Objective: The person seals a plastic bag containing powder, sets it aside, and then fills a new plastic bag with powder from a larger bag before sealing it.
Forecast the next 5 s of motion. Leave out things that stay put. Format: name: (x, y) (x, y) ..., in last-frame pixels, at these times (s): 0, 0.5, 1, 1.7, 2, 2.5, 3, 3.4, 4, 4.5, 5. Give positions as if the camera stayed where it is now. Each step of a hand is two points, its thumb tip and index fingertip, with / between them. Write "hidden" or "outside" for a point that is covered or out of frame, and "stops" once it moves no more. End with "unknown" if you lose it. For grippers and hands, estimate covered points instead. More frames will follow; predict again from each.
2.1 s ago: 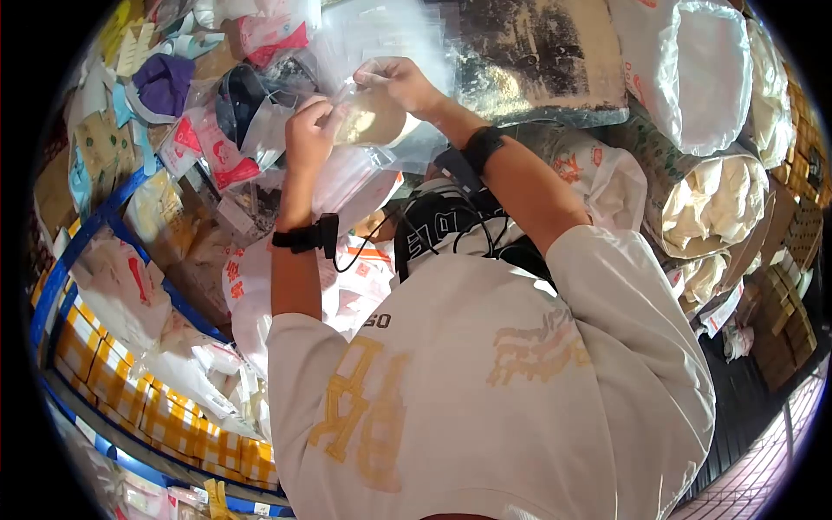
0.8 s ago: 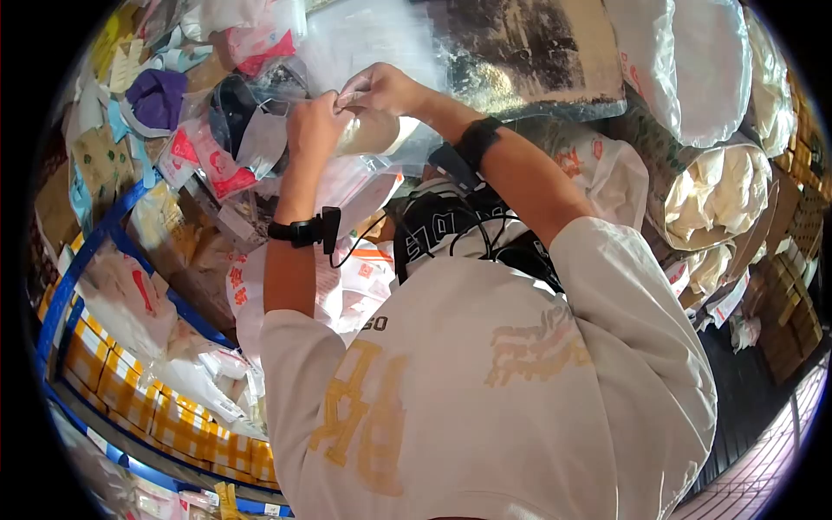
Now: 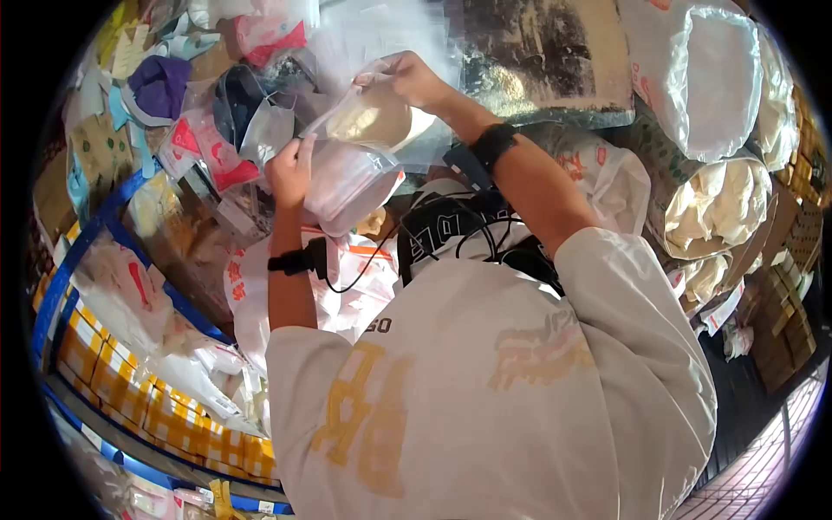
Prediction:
clear zip bag of cream powder: (370, 117) (378, 117) (376, 96) (354, 108) (364, 109) (364, 117) (365, 131) (371, 130) (378, 126) (369, 123) (383, 119)
left hand: (313, 135)/(305, 145) (359, 86)/(352, 81) (348, 83)/(340, 85) (312, 113)/(310, 114) (316, 116)/(314, 116) (335, 117)/(340, 118) (326, 134)/(327, 129) (358, 109)/(352, 101) (347, 108)/(344, 107) (316, 131)/(306, 130) (368, 110)/(362, 93)
right hand: (361, 81)/(356, 84) (373, 73)/(369, 77) (371, 53)/(363, 62) (370, 86)/(361, 73) (367, 71)/(363, 69) (374, 116)/(371, 87) (382, 94)/(381, 91) (372, 95)/(372, 93) (377, 96)/(381, 91) (379, 92)/(381, 85) (373, 86)/(378, 78)

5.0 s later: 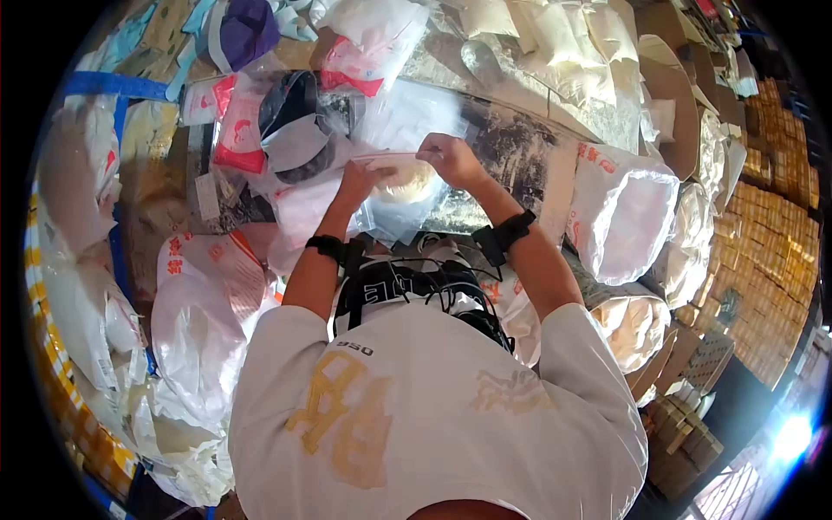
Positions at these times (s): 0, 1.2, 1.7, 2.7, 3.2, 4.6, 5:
clear zip bag of cream powder: (404, 182) (435, 186) (557, 270) (633, 357) (629, 353) (679, 288) hidden
left hand: (395, 171)/(394, 157) (449, 166)/(444, 167) (561, 274)/(561, 247) (622, 366)/(621, 351) (608, 359)/(617, 343) (648, 276)/(643, 267) (638, 271)/(630, 263)
right hand: (420, 155)/(423, 152) (448, 187)/(429, 179) (568, 280)/(553, 261) (630, 370)/(631, 352) (623, 372)/(631, 351) (682, 294)/(677, 282) (719, 226)/(716, 220)

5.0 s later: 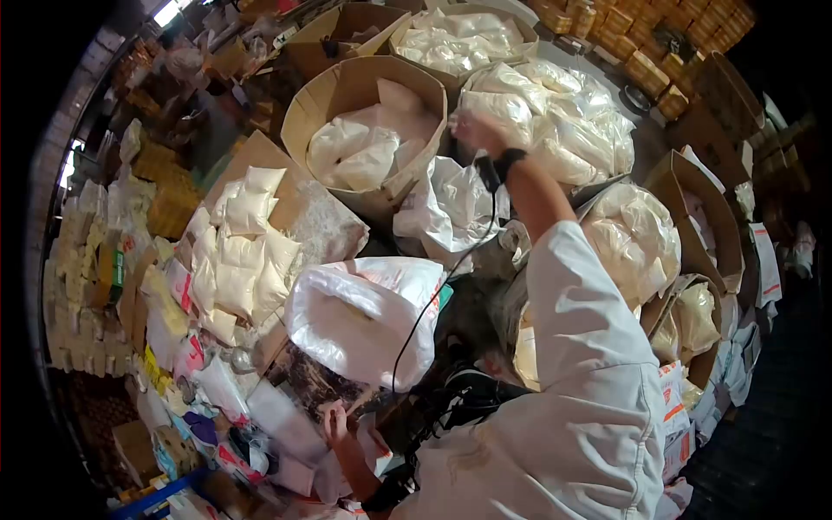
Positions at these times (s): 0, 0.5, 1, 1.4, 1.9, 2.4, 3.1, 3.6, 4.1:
pack of clear zip bags: (295, 476) (295, 476) (295, 476) (295, 476) (295, 476) (295, 476) (308, 461) stops
left hand: (337, 409)/(339, 402) (351, 405)/(353, 398) (337, 444)/(339, 436) (317, 495)/(318, 491) (311, 511)/(311, 507) (327, 492)/(315, 484) (305, 476)/(308, 480) (298, 480)/(298, 479) (298, 484)/(302, 485)
right hand: (457, 112)/(450, 113) (481, 223)/(475, 226) (466, 346)/(459, 340) (352, 458)/(350, 450) (296, 467)/(297, 462) (291, 458)/(293, 450) (308, 454)/(302, 451) (305, 451)/(302, 449) (287, 444)/(292, 439)

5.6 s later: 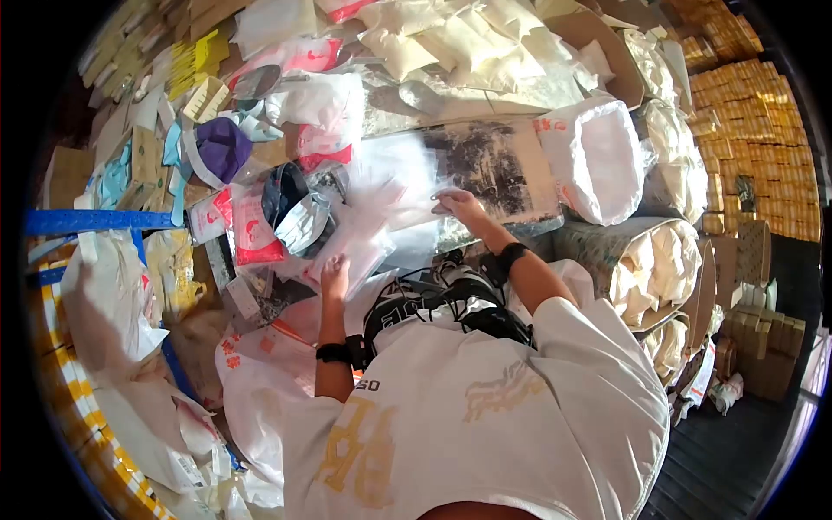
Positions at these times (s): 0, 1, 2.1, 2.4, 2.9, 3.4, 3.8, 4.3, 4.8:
empty clear zip bag: (380, 221) (368, 220) (327, 230) (329, 221) (339, 232) (338, 233) (330, 235) (337, 213) (365, 209)
plump plastic pouch of cream powder: hidden (411, 10) (411, 10) (411, 10) (403, 5) (396, 12) (460, 24) (467, 138) (411, 230)
left hand: (347, 259)/(343, 256) (329, 229)/(338, 226) (292, 251)/(282, 241) (293, 244)/(282, 229) (307, 266)/(295, 255) (310, 277)/(296, 264) (299, 251)/(291, 242) (310, 216)/(311, 202) (367, 203)/(387, 196)
right hand: (439, 198)/(432, 200) (416, 192)/(410, 199) (395, 178)/(387, 177) (451, 67)/(458, 57) (400, 24)/(417, 13) (414, 8)/(420, 7) (467, 36)/(448, 35) (487, 121)/(449, 123) (410, 200)/(391, 197)

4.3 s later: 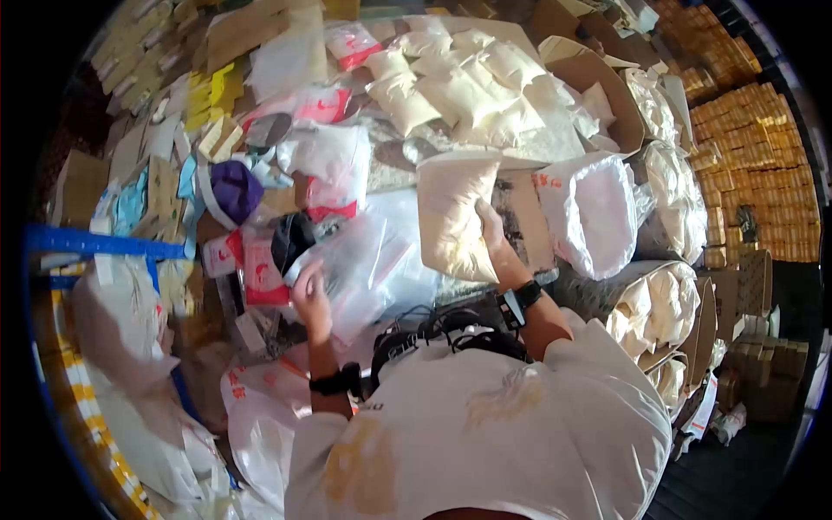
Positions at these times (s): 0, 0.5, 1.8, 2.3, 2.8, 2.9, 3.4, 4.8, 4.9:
empty clear zip bag: (341, 273) (366, 273) (349, 268) hidden hidden hidden hidden hidden hidden
plump plastic pouch of cream powder: (458, 216) (405, 298) (371, 285) (390, 284) (392, 288) (395, 288) (396, 283) stops
left hand: (316, 274)/(317, 261) (368, 269)/(386, 261) (370, 307)/(363, 281) (388, 276)/(382, 268) (386, 281)/(389, 273) (387, 282)/(388, 272) (389, 284)/(390, 277) (402, 285)/(399, 281) (402, 286)/(399, 280)
right hand: (478, 197)/(443, 196) (405, 272)/(388, 266) (363, 257)/(362, 267) (390, 267)/(392, 272) (394, 273)/(394, 275) (396, 273)/(396, 275) (402, 276)/(397, 277) (401, 276)/(408, 280) (400, 277)/(408, 280)

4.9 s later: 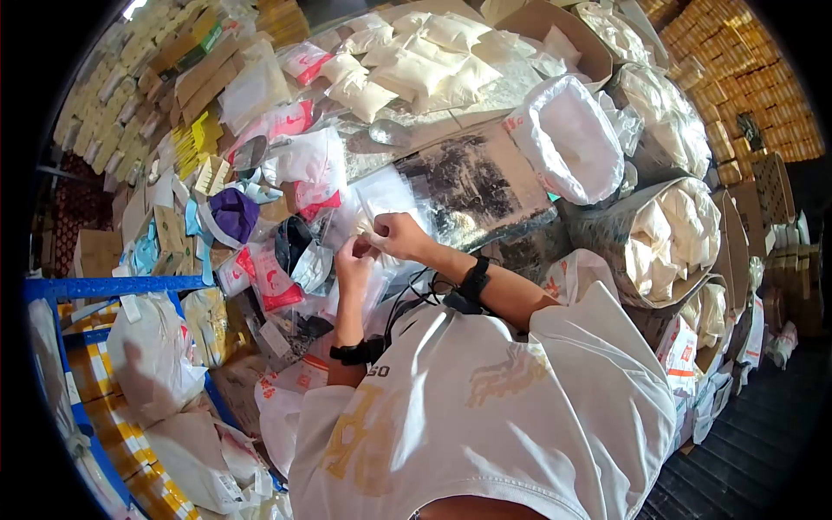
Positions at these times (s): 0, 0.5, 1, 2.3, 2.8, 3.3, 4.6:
left hand: (378, 245)/(374, 241) (378, 247)/(372, 242) (367, 242)/(367, 238) (367, 246)/(365, 243) (366, 244)/(363, 245) (367, 253)/(363, 254) (325, 306)/(323, 311)
right hand: (371, 235)/(381, 238) (368, 233)/(379, 236) (364, 229)/(372, 236) (373, 238)/(370, 237) (372, 243)/(383, 241) (371, 249)/(376, 253) (367, 292)/(377, 286)

